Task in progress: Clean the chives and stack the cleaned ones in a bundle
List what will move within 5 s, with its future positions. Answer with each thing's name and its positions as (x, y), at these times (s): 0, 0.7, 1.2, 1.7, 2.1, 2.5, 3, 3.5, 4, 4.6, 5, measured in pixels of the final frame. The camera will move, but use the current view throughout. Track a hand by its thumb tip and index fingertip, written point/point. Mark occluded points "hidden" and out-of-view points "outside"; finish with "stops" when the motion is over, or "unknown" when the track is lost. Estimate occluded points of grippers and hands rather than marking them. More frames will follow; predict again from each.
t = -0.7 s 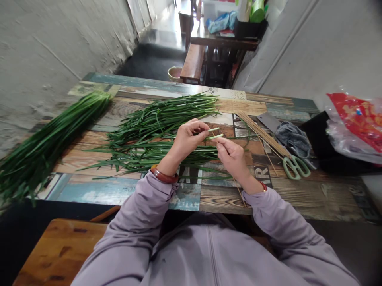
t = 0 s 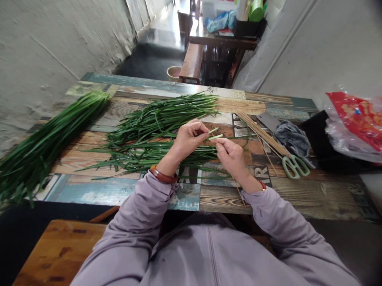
bunch of green chives: (206, 141) (213, 136) (199, 140) (201, 139) (201, 139) (204, 139) (208, 141) (209, 140) (209, 141) (210, 141) (214, 139)
thin bamboo skewer: (237, 186) (236, 184) (234, 179) (234, 178) (234, 179) (236, 181) (240, 187) stops
single chive stalk: hidden hidden hidden hidden hidden (201, 124) (213, 130) (213, 130) (212, 129) (212, 130) (215, 136)
left hand: (211, 135)/(209, 136) (214, 137)/(213, 143) (196, 123)/(200, 122) (194, 126)/(194, 123) (195, 125)/(193, 124) (195, 128)/(198, 128) (212, 131)/(215, 132) (211, 131)/(213, 135) (211, 130)/(211, 135) (211, 132)/(211, 138) (213, 137)/(214, 143)
right hand: (217, 144)/(210, 143) (217, 142)/(214, 145) (216, 140)/(214, 145) (216, 140)/(212, 145) (215, 140)/(211, 145) (217, 140)/(213, 145) (220, 143)/(215, 146) (219, 143)/(215, 147) (218, 142)/(215, 147) (219, 142)/(215, 146) (218, 142)/(218, 148)

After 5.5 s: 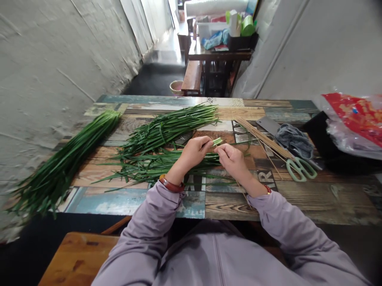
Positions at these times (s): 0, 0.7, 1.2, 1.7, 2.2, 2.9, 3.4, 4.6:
bunch of green chives: (214, 143) (203, 146) (206, 146) (205, 146) (205, 146) (209, 144) (214, 146) (214, 149)
single chive stalk: hidden hidden hidden hidden hidden (206, 130) (214, 136) (215, 138)
left hand: (213, 143)/(210, 151) (192, 128)/(195, 128) (194, 129)/(192, 131) (194, 128)/(193, 130) (193, 128)/(193, 129) (205, 133)/(207, 130) (214, 138)/(216, 140) (214, 139)/(216, 141)
right hand: (218, 149)/(216, 154) (218, 147)/(216, 153) (217, 147)/(216, 153) (217, 147)/(216, 153) (218, 147)/(216, 153) (221, 147)/(217, 151) (221, 148)/(218, 146) (220, 150)/(214, 141)

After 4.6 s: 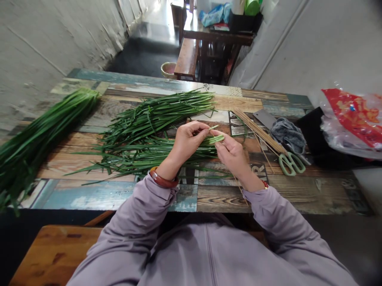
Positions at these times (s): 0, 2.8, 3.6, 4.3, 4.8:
bunch of green chives: (209, 141) hidden (199, 141) (207, 144) (207, 146)
thin bamboo skewer: (237, 182) hidden (231, 177) (235, 178) (236, 180)
single chive stalk: hidden hidden (203, 123) (212, 130) (213, 132)
left hand: (210, 130)/(212, 133) (198, 118)/(200, 120) (196, 126)/(202, 122) (210, 133)/(212, 134) (209, 132)/(214, 134)

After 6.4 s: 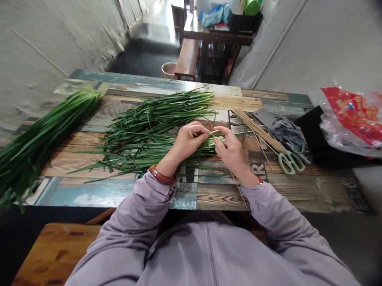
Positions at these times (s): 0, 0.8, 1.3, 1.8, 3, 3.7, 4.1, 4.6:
single chive stalk: hidden hidden hidden (199, 119) (194, 120) (162, 103) (163, 104) (209, 131)
left hand: (210, 135)/(211, 138) (195, 120)/(197, 120) (197, 116)/(196, 116) (197, 123)/(200, 121) (193, 126)/(196, 112) (169, 106)/(156, 94) (164, 108)/(161, 101) (208, 130)/(210, 132)

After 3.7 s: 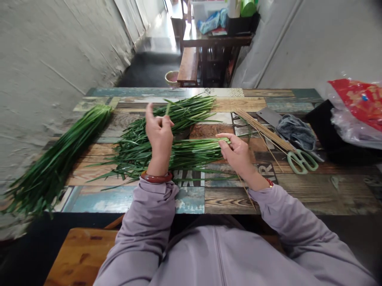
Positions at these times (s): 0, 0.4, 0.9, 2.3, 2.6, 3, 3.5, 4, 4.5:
bunch of green chives: (198, 146) (198, 147) (211, 146) (210, 147) (209, 147) (216, 144) (206, 137) (207, 138) (210, 139)
thin bamboo skewer: (239, 177) (240, 180) (240, 180) (239, 178) (239, 179) (240, 180) (231, 173) hidden hidden
single chive stalk: (167, 111) (168, 112) (213, 135) (215, 136) (216, 138) hidden hidden hidden hidden
left hand: (173, 114)/(161, 104) (169, 116)/(166, 110) (212, 134)/(214, 136) (212, 138)/(214, 140) (213, 139)/(215, 142) (215, 142)/(218, 141) (206, 133)/(206, 136) (211, 137)/(202, 148) (211, 138)/(209, 144)
right hand: (219, 141)/(216, 138) (219, 142)/(215, 139) (219, 142)/(216, 138) (220, 141)/(220, 128) (219, 142)/(220, 133) (229, 135)/(220, 134) (215, 144)/(213, 149) stops

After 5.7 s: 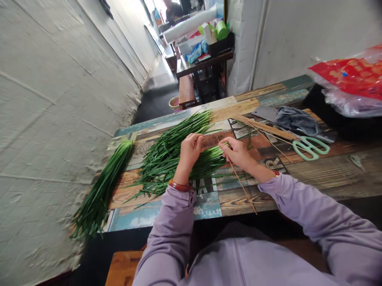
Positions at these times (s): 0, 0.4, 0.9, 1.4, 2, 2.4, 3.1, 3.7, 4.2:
bunch of green chives: (206, 157) (208, 155) (215, 153) (216, 153) (216, 154) (217, 154) (216, 155) (219, 153) (216, 150)
single chive stalk: hidden hidden (215, 136) (219, 141) (218, 141) (218, 140) (218, 142) (221, 146) hidden
left hand: (203, 136)/(206, 138) (199, 131)/(200, 133) (212, 139)/(212, 139) (217, 142)/(220, 143) (215, 142)/(218, 145) (215, 142)/(218, 144) (216, 143)/(219, 146) (218, 146)/(222, 149) (213, 144)/(217, 143)
right hand: (220, 144)/(219, 146) (219, 144)/(218, 146) (221, 143)/(220, 144) (224, 145)/(221, 145) (223, 145)/(220, 144) (223, 146)/(219, 144) (222, 145)/(221, 135) (222, 144)/(224, 142) (224, 140)/(222, 144)

